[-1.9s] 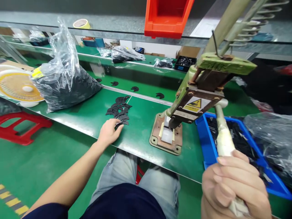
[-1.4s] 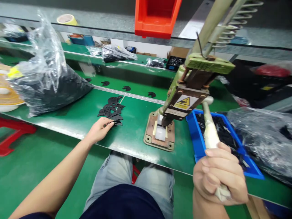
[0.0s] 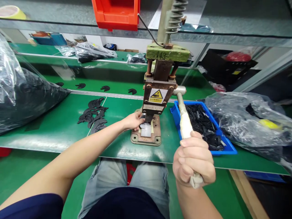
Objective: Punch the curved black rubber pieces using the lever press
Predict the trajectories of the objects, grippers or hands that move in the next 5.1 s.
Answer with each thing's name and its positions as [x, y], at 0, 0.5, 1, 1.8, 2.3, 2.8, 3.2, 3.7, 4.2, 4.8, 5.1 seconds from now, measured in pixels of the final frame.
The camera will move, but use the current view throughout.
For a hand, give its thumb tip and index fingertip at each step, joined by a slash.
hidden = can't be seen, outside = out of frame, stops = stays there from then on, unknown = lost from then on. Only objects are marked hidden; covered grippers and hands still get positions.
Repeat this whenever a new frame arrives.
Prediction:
curved black rubber piece: hidden hidden hidden [99, 108] [136, 119] [139, 119] stops
curved black rubber piece: hidden hidden hidden hidden hidden hidden hidden hidden [100, 100] [124, 117] [129, 122]
left hand: [148, 121]/[143, 120] [122, 116]/[121, 122] [95, 110]/[94, 108] [99, 113]/[97, 110] [139, 120]/[134, 121] [142, 120]/[137, 121] [144, 119]/[136, 122] [137, 113]/[133, 119] [105, 104]/[98, 99] [126, 120]/[126, 115] [132, 122]/[127, 125]
right hand: [183, 165]/[180, 163] [180, 161]/[184, 160] [180, 160]/[185, 161] [181, 161]/[183, 162] [181, 161]/[182, 162] [182, 162]/[183, 163] [186, 162]/[186, 165] stops

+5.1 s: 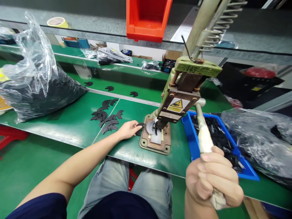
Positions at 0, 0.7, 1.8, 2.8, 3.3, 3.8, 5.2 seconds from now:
press lever with taped handle: [205, 139] [211, 140] outside stops
curved black rubber piece: [156, 128] [156, 128] [154, 151] [152, 159] hidden hidden hidden
curved black rubber piece: [150, 127] [151, 128] [145, 149] [148, 157] hidden hidden hidden
left hand: [143, 127]/[138, 129] [154, 127]/[150, 127] [154, 148]/[144, 148] [154, 157]/[154, 157] [144, 150]/[137, 155] [142, 148]/[139, 154] [156, 162]/[159, 156]
right hand: [203, 177]/[205, 182] [217, 182]/[215, 179] [151, 152]/[151, 150] [160, 161]/[157, 157] [206, 108]/[208, 107] unknown

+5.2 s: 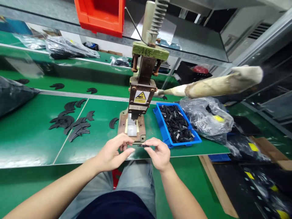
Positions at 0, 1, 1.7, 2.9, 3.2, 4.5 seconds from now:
press lever with taped handle: [212, 87] [212, 87] [206, 87] [165, 119] stops
curved black rubber piece: [113, 122] [113, 122] hidden [113, 115] [124, 120] [128, 120]
small black clip: [141, 145] [136, 151] [132, 122] hidden hidden hidden
left hand: [131, 150]/[133, 144] [138, 156]/[134, 151] [130, 123]/[131, 123] [114, 114]/[111, 119] [127, 117]/[121, 121] [92, 116]/[93, 109]
right hand: [145, 148]/[145, 144] [138, 153]/[133, 150] [221, 92]/[206, 72] [162, 145]/[162, 149] [162, 145]/[163, 150] [161, 142]/[163, 147]

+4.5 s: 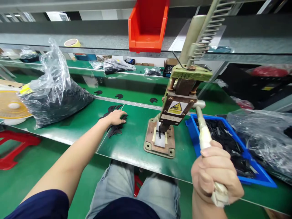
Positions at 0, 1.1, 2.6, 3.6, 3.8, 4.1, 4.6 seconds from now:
press lever with taped handle: [205, 137] [204, 138] [203, 137] [284, 108] stops
curved black rubber piece: [160, 131] [160, 131] [160, 131] [158, 151] [158, 153] [154, 152] [160, 158]
curved black rubber piece: [124, 117] [136, 121] [153, 129] [150, 147] [150, 149] [149, 148] [155, 155]
small black clip: hidden hidden hidden [163, 152] [163, 153] [161, 154] [163, 159]
left hand: [125, 121]/[126, 114] [137, 124]/[133, 123] [159, 131]/[152, 131] [157, 146]/[148, 147] [159, 148]/[150, 149] [155, 145]/[147, 146] [157, 149]/[151, 150]
right hand: [201, 167]/[202, 175] [200, 167]/[203, 176] [204, 169]/[204, 177] [154, 150]/[156, 148] [155, 151]/[155, 151] [157, 154]/[156, 151] [159, 159]/[157, 156]

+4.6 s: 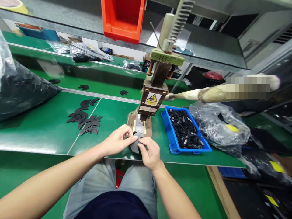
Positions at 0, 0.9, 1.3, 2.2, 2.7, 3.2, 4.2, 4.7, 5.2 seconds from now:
press lever with taped handle: [219, 93] [219, 93] [219, 93] [219, 93] [219, 93] [219, 93] [174, 119] stops
curved black rubber piece: [140, 144] [187, 94] hidden hidden [175, 103] stops
small black clip: hidden hidden hidden [189, 118] [142, 145] [141, 141] [139, 122] hidden hidden
left hand: [137, 137]/[132, 139] [132, 143]/[125, 149] [130, 141]/[127, 148] [130, 142]/[126, 149] [141, 150]/[142, 144] [135, 142]/[137, 141] [133, 126]/[138, 125] [87, 122]/[88, 118] [86, 116]/[83, 118]
right hand: [139, 146]/[137, 143] [184, 94]/[188, 92] [183, 110]/[186, 107] [185, 118]/[187, 119] [146, 142]/[144, 142] [149, 139]/[147, 139] [166, 141]/[171, 146] [166, 138]/[171, 144] [166, 138]/[171, 144]

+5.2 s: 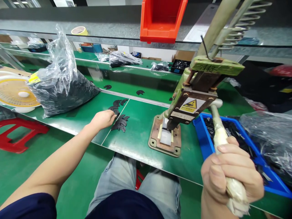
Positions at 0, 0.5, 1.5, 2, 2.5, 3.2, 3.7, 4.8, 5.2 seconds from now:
curved black rubber piece: [116, 116] [140, 127] [149, 126] [162, 128] [165, 128] [167, 130] stops
curved black rubber piece: hidden hidden hidden hidden hidden [122, 120] [122, 120] [157, 127] [161, 127]
left hand: [117, 116]/[114, 118] [139, 125]/[138, 125] [151, 127]/[148, 126] [167, 128]/[160, 129] [171, 129]/[166, 129] [126, 123]/[127, 119] [122, 121]/[122, 120] [161, 128]/[156, 126] [166, 128]/[159, 127]
right hand: [211, 162]/[218, 172] [213, 164]/[219, 173] [214, 165]/[219, 174] [215, 166]/[219, 175] [213, 164]/[220, 175] [214, 164]/[218, 171] [211, 162]/[219, 172] [214, 163]/[221, 173] [217, 165]/[221, 173]

